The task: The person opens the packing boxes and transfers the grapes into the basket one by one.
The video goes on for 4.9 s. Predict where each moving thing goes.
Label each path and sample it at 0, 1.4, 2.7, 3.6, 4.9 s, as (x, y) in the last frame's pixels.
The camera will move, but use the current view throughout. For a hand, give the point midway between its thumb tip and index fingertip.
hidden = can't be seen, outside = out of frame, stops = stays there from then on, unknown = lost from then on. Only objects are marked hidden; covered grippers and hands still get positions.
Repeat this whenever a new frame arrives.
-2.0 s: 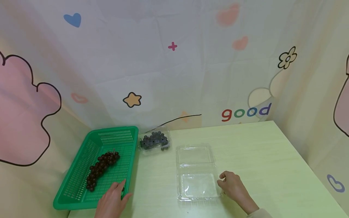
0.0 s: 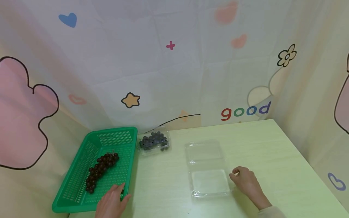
empty open clear plastic clamshell box: (208, 168) (229, 161) (244, 155) hidden hidden
right hand: (230, 169) (252, 164) (266, 159) unknown

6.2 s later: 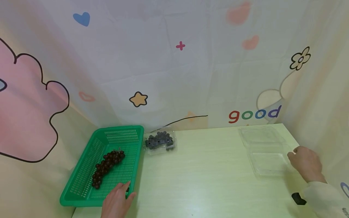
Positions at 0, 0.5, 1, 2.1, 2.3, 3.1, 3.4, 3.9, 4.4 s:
right hand: (288, 150) (274, 144) (258, 142) (219, 141) (215, 141) (197, 141) (192, 140) (187, 143) (183, 143)

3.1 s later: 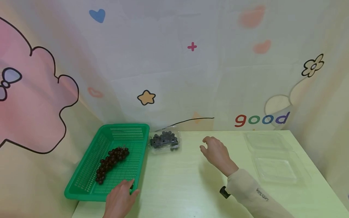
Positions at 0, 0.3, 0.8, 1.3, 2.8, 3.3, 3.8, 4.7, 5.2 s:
right hand: (202, 142) (197, 142) (192, 144) (188, 144) (182, 140) (182, 141) (181, 143) stops

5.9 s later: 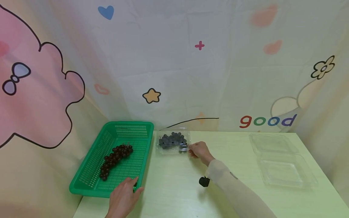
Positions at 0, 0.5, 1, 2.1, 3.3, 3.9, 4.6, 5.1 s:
clear clamshell box of dark grapes: (173, 141) (175, 142) (177, 142) (182, 144) (187, 146) (190, 148) (194, 152) (195, 153)
right hand: (190, 146) (191, 147) (193, 149) (198, 152) (204, 154) (208, 157) (213, 161) (214, 163)

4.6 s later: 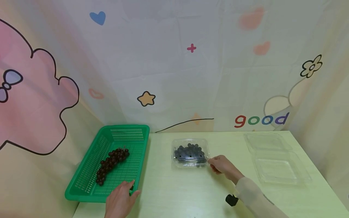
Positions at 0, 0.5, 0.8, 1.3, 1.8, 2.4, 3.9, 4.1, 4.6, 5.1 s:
clear clamshell box of dark grapes: (190, 153) (191, 154) (192, 155) (193, 157) (194, 158) stops
left hand: (143, 182) (143, 182) (143, 182) (142, 182) (142, 182) (147, 171) (177, 164) (178, 165) (180, 166) (181, 166)
right hand: (209, 161) (210, 163) (211, 164) (213, 165) (214, 166) stops

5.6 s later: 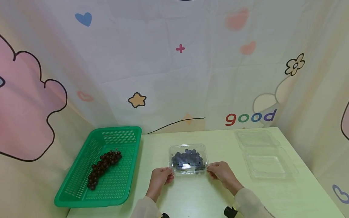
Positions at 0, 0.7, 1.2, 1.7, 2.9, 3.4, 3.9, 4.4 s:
clear clamshell box of dark grapes: (188, 158) (188, 161) (189, 167) (189, 171) (190, 181) stops
left hand: (175, 167) (175, 171) (175, 177) (176, 181) (175, 190) stops
right hand: (207, 166) (207, 168) (208, 173) (209, 178) (212, 189) (213, 192) (213, 192) (213, 186)

